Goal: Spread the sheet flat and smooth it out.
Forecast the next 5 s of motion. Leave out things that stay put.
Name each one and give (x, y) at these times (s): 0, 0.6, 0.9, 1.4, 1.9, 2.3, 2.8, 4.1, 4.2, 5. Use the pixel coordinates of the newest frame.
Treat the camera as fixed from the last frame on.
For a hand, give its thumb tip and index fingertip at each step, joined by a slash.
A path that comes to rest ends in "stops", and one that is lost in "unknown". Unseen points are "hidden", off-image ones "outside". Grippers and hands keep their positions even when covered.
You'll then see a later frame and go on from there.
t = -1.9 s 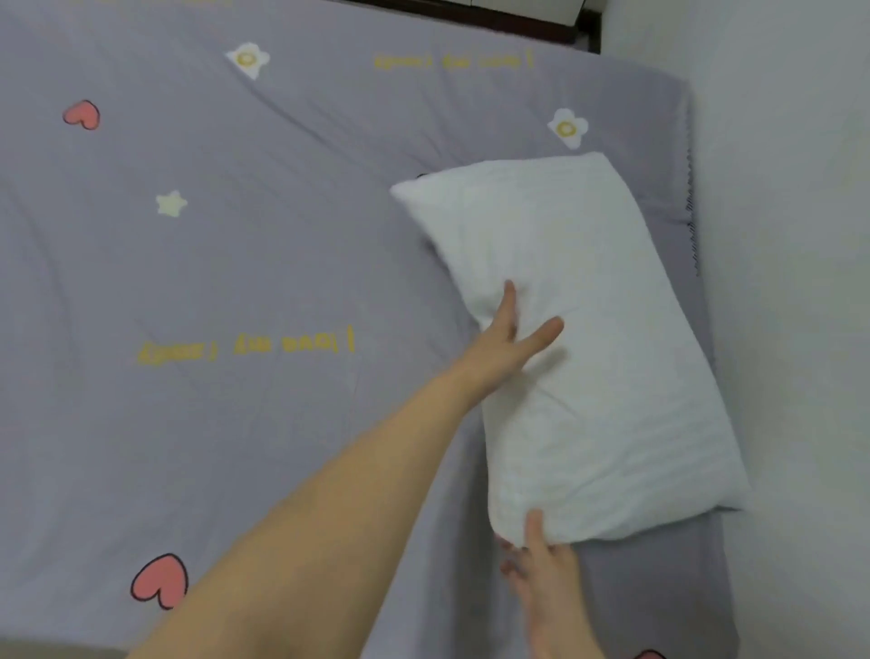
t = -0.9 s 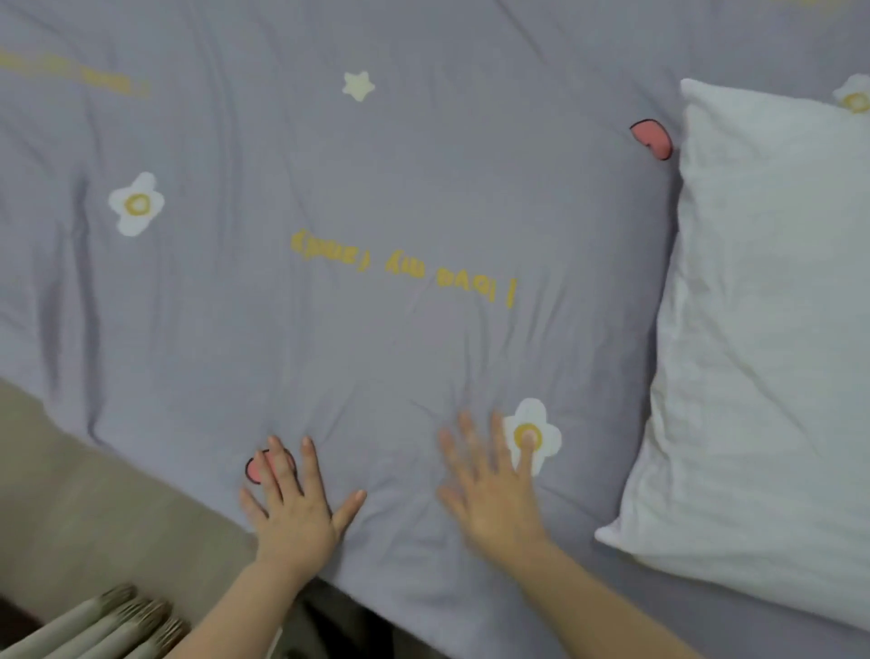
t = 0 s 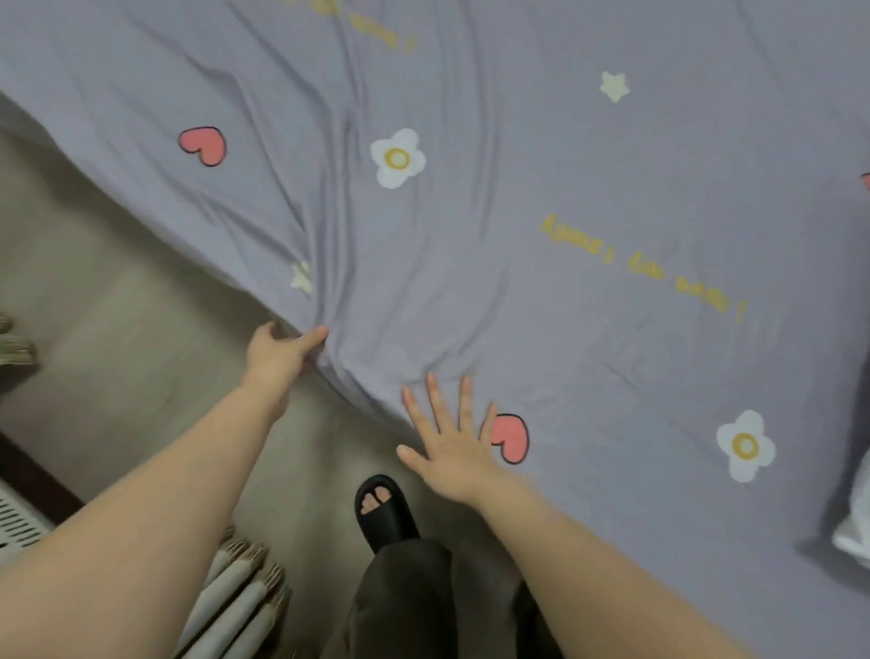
purple patterned bed sheet: (476, 163) (340, 43) outside outside outside outside outside outside outside outside
left hand: (326, 332)/(293, 324) (263, 298)/(263, 308) (222, 236)/(224, 263) (122, 253)/(114, 269) (92, 138)/(101, 165) outside outside outside outside outside
right hand: (401, 443)/(407, 388) (308, 367)/(303, 316) (254, 326)/(237, 281) (172, 273)/(184, 271) (160, 164)/(203, 167) (70, 163)/(82, 138) outside outside outside outside

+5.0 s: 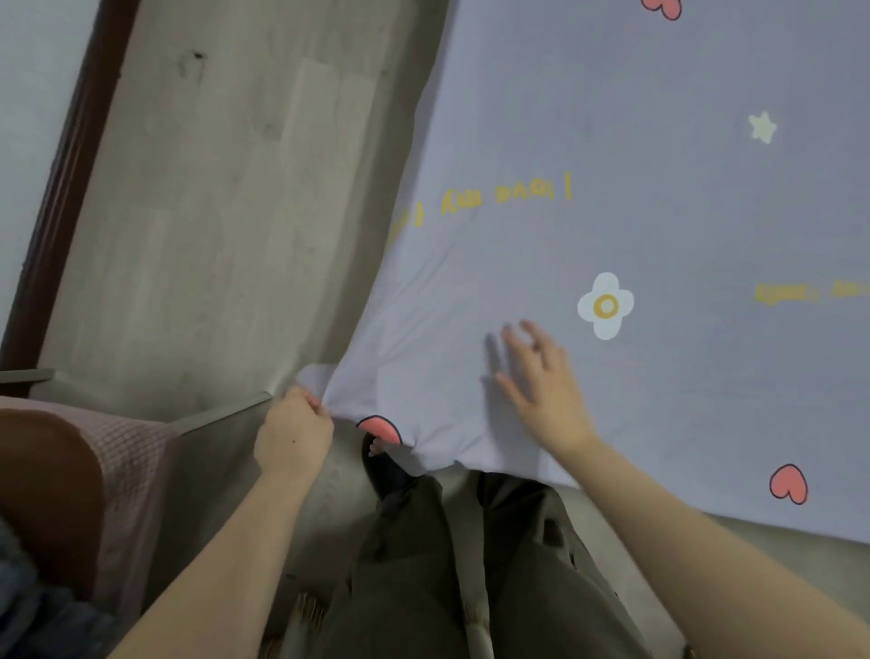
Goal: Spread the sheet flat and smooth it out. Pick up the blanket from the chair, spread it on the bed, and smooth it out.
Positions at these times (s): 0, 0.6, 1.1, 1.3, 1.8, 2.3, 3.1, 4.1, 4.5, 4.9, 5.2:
purple patterned bed sheet: (693, 217) (692, 240) (709, 243) (723, 255) (810, 223) (803, 216) (521, 201) stops
left hand: (316, 406)/(310, 403) (451, 341)/(440, 297) (364, 348)/(316, 363) (431, 360)/(385, 338) (578, 288)/(572, 242) (455, 199)/(406, 190) (408, 514)/(377, 471) outside outside outside outside
right hand: (498, 372)/(508, 332) (345, 526)/(321, 488) (609, 400)/(638, 370) (469, 467)/(460, 419) (708, 367)/(708, 344) (623, 275)/(643, 237) (696, 512)/(674, 458) outside/(572, 637) outside outside/(235, 603) outside/(10, 545)

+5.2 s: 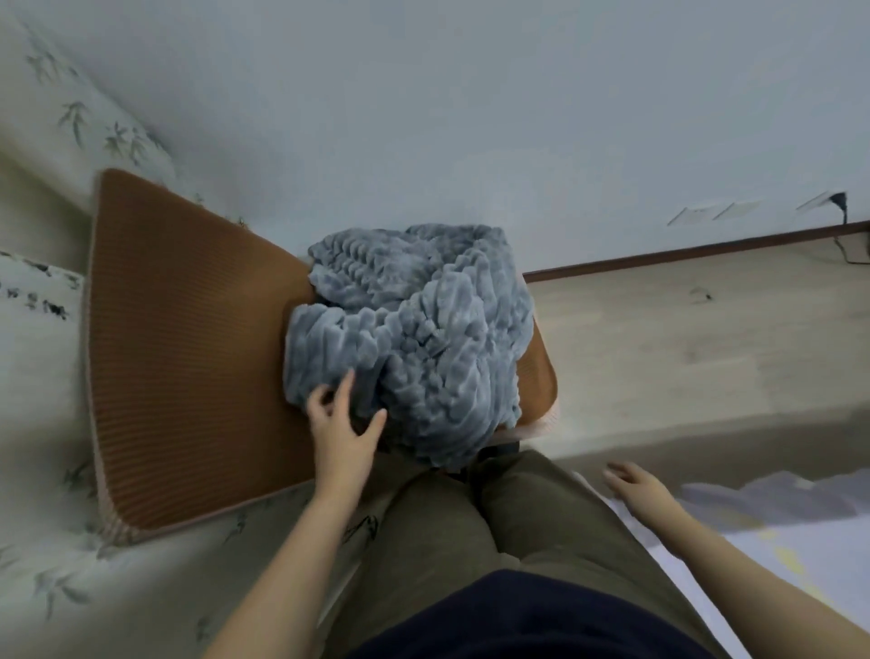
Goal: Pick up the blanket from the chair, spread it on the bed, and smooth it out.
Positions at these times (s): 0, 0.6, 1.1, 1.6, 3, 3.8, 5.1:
gray ribbed fleece blanket: (415, 337) (422, 339) (450, 344) (706, 380) outside outside outside
left hand: (385, 410)/(353, 371) (396, 337)/(355, 321) (476, 299)/(466, 305) outside/(866, 349) outside outside outside
right hand: (601, 475)/(606, 468) (438, 368)/(486, 348) (513, 375)/(520, 348) outside unknown

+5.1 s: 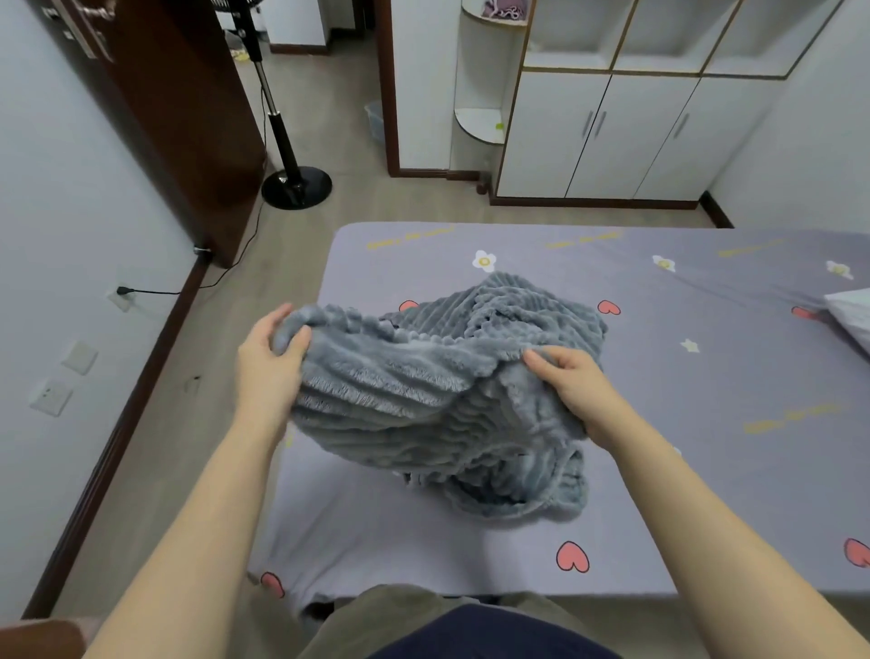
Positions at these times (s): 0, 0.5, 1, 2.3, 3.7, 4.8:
gray ribbed fleece blanket: (455, 394) (483, 396) (457, 393) (461, 408) (430, 421) (435, 386)
left hand: (315, 327)/(303, 307) (411, 377)/(419, 372) (286, 318)/(291, 306) (421, 482)/(400, 416) (389, 365)/(393, 376) (355, 324)/(337, 312)
right hand: (522, 350)/(512, 371) (435, 334)/(425, 331) (487, 414)/(495, 423) (470, 439)/(445, 431) (443, 415)/(437, 391) (523, 364)/(546, 376)

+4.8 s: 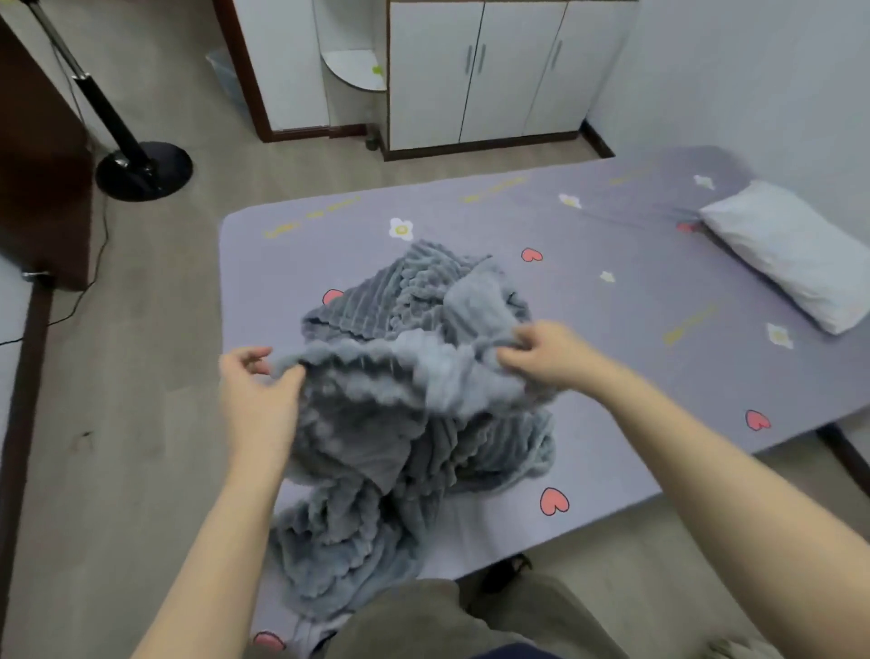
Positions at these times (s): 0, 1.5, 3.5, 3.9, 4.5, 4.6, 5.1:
gray ribbed fleece blanket: (415, 408) (722, 314) (792, 127) (652, 341) (722, 348) (723, 359) (701, 414)
left hand: (301, 362)/(273, 351) (572, 345)/(580, 380) (666, 213)/(658, 216) (627, 480)/(618, 487) (851, 339)/(841, 327) outside/(862, 336) (767, 550)/(678, 562)
right hand: (498, 357)/(527, 365) outside outside (819, 335)/(798, 332) (720, 382)/(680, 338) (702, 391)/(662, 353) (668, 343)/(675, 344)

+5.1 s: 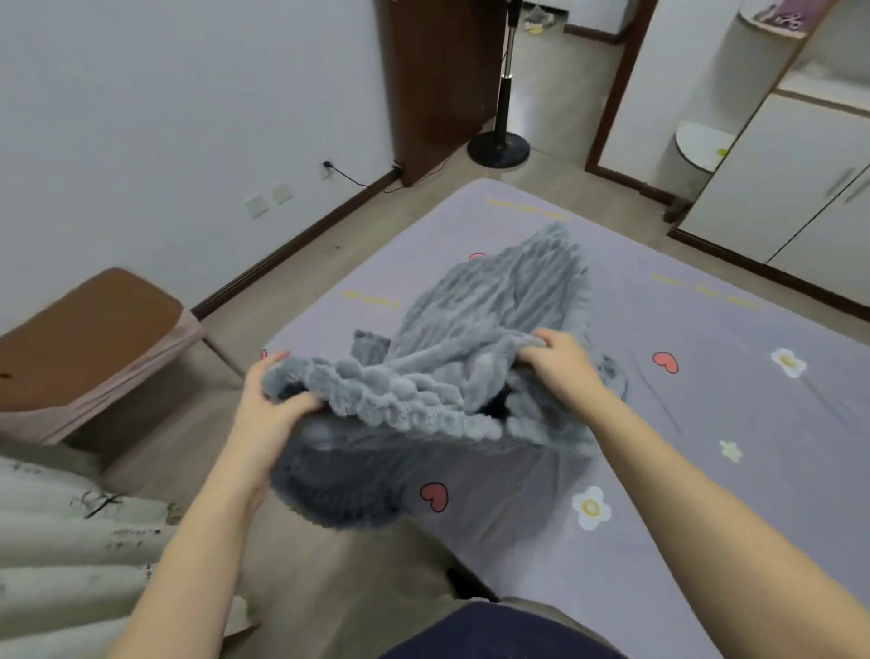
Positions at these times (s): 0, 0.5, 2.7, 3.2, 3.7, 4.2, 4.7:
gray ribbed fleece blanket: (449, 374) (431, 384) (593, 354) (632, 419) outside (860, 521) (742, 503)
left hand: (332, 391)/(308, 358) (358, 362)/(362, 372) (496, 422)/(485, 420) (586, 405)/(578, 413) outside outside (753, 652)/outside
right hand: (516, 349)/(525, 361) (478, 437)/(462, 395) outside outside outside outside outside

